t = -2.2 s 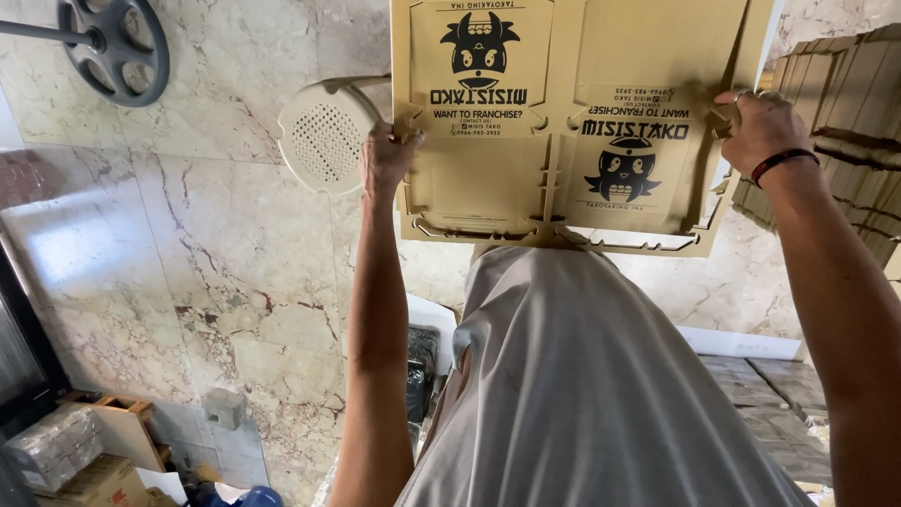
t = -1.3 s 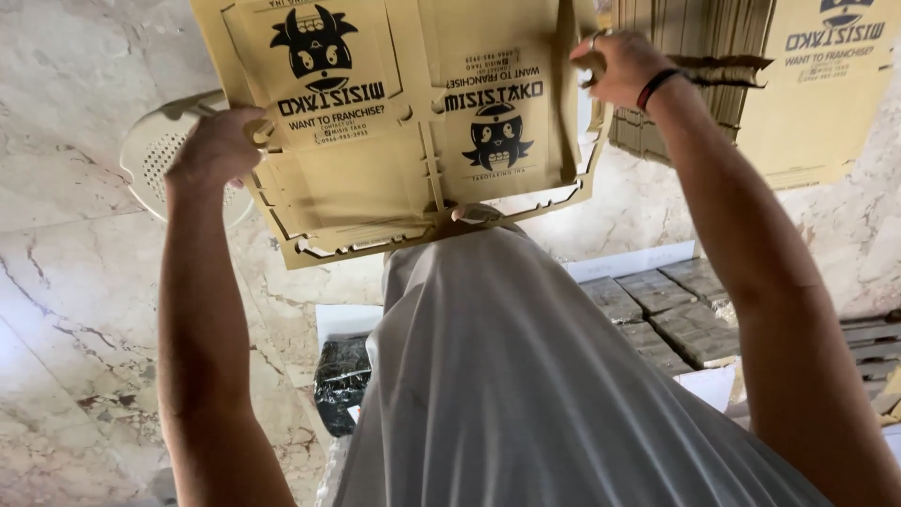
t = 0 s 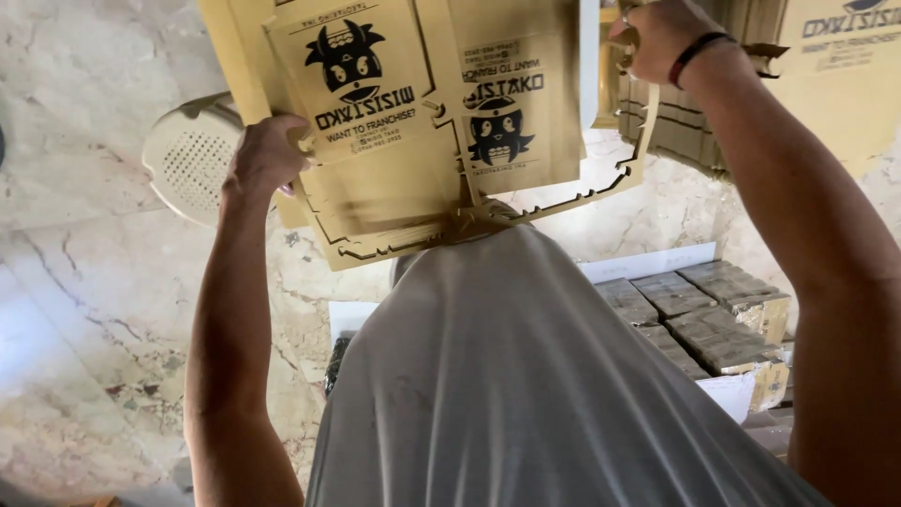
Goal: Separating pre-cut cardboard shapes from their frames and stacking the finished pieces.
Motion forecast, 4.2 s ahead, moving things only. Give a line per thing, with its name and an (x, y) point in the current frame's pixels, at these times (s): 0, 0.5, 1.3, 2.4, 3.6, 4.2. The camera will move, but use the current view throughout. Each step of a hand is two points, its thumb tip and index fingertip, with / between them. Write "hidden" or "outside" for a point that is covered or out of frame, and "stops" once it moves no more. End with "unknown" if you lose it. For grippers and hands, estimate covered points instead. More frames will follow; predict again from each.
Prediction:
cardboard offcut frame with two openings: (450, 99) (463, 57) outside outside outside outside
left hand: (297, 165)/(307, 124) (234, 106)/(247, 47) outside outside outside outside
right hand: (641, 69)/(612, 40) (731, 11)/outside outside outside outside outside

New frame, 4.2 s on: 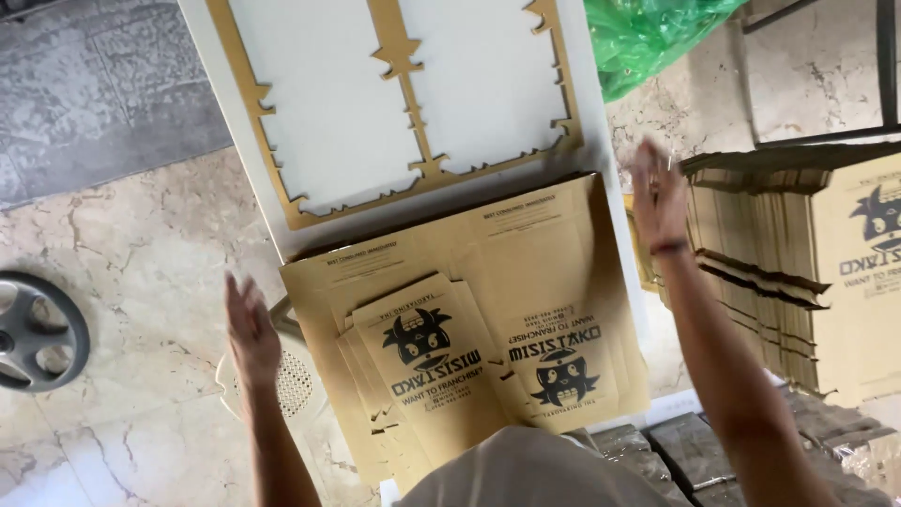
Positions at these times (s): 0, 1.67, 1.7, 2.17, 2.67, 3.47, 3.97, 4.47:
bunch of printed cardboard box cutouts: (441, 380) (481, 384) (483, 379) (509, 376) (519, 448) outside (862, 277) (848, 273)
left hand: (255, 304)/(231, 272) (432, 415)/(431, 409) (434, 413)/(433, 407) (411, 402)/(390, 377) (401, 389)/(392, 358) (897, 278)/(889, 230) (767, 206)/(816, 142) (751, 186)/(781, 147)
right hand: (635, 161)/(642, 145) (619, 463)/(614, 447) (610, 464)/(591, 450) (567, 422)/(567, 420) outside outside outside outside

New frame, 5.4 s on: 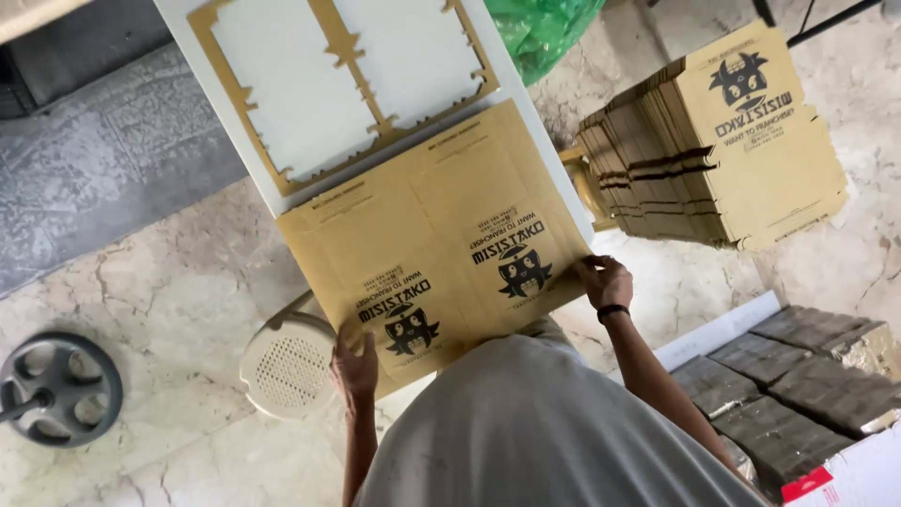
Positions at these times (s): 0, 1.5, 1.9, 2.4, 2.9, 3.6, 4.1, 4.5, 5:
printed pre-cut cardboard sheet with two logos: (434, 246) (434, 246) (434, 246) (431, 248) (435, 250) (441, 246) (457, 281) (462, 279) (454, 277)
left hand: (370, 329)/(353, 316) (380, 335)/(347, 316) (380, 334)/(349, 317) (381, 334)/(349, 316) (375, 335)/(346, 316) (364, 354)/(345, 338) (389, 415)/(369, 399) (535, 326)/(509, 289) (560, 326)/(557, 266)
right hand: (578, 261)/(589, 258) (577, 260)/(587, 257) (578, 260)/(587, 257) (577, 256)/(590, 258) (577, 255)/(596, 247) (578, 273)/(577, 269) (587, 305)/(588, 309) (581, 327)/(575, 337) (566, 323)/(568, 347)

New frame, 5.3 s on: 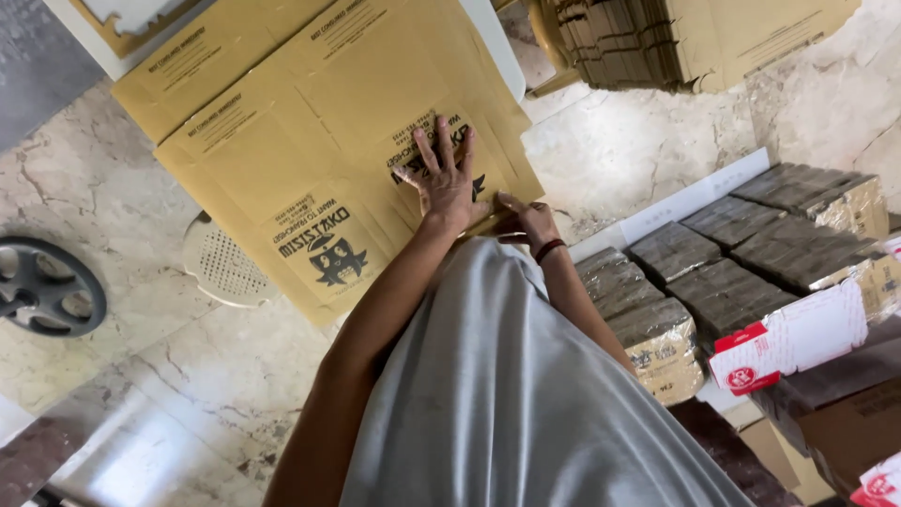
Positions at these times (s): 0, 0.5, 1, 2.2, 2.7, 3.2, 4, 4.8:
printed pre-cut cardboard sheet with two logos: (349, 152) (356, 154) (355, 141) (347, 139) (335, 150) (333, 145) (339, 135) (338, 136)
left hand: (484, 208)/(470, 136) (474, 192)/(484, 121) (473, 189)/(486, 122) (476, 148)/(449, 64) (460, 121)/(450, 64) (472, 83)/(407, 17) (475, 104)/(403, 46) (457, 116)/(408, 55)
right hand: (493, 202)/(499, 219) (494, 206)/(501, 211) (496, 201)/(502, 224) (493, 184)/(503, 200) (491, 127)/(494, 138) (473, 114)/(473, 137) (489, 90)/(481, 123) (478, 82)/(476, 121)

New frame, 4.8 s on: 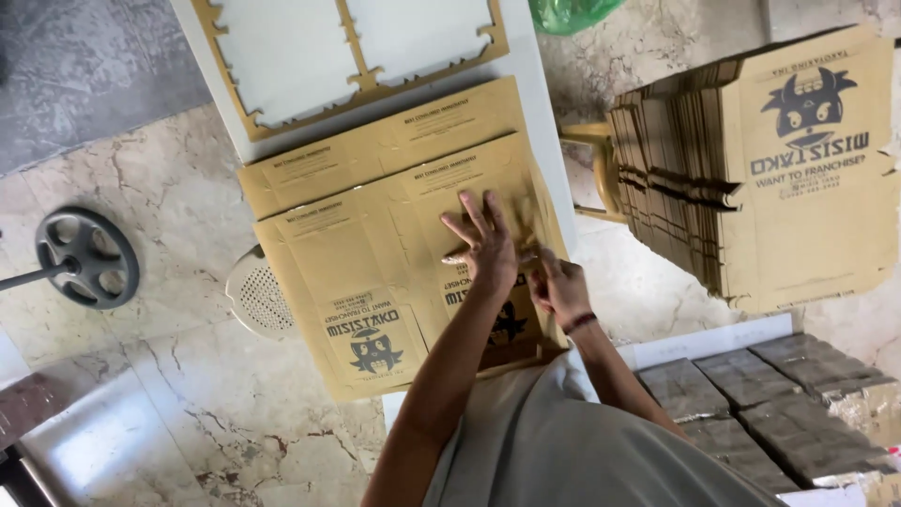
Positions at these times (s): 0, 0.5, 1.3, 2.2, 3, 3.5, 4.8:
printed pre-cut cardboard sheet with two logos: (411, 265) (409, 257) (403, 276) (411, 278) (409, 282) (409, 282) (395, 282)
left hand: (513, 255)/(486, 200) (512, 256)/(486, 194) (496, 260)/(519, 231) (418, 310)/(420, 291) (419, 360)/(405, 304) (409, 362)/(403, 309) (321, 358)/(328, 348)
right hand: (541, 249)/(531, 280) (545, 241)/(541, 257) (518, 230)/(527, 259) (588, 357)/(582, 354) (413, 374)/(425, 379) (407, 385)/(415, 387) (344, 413)/(359, 418)

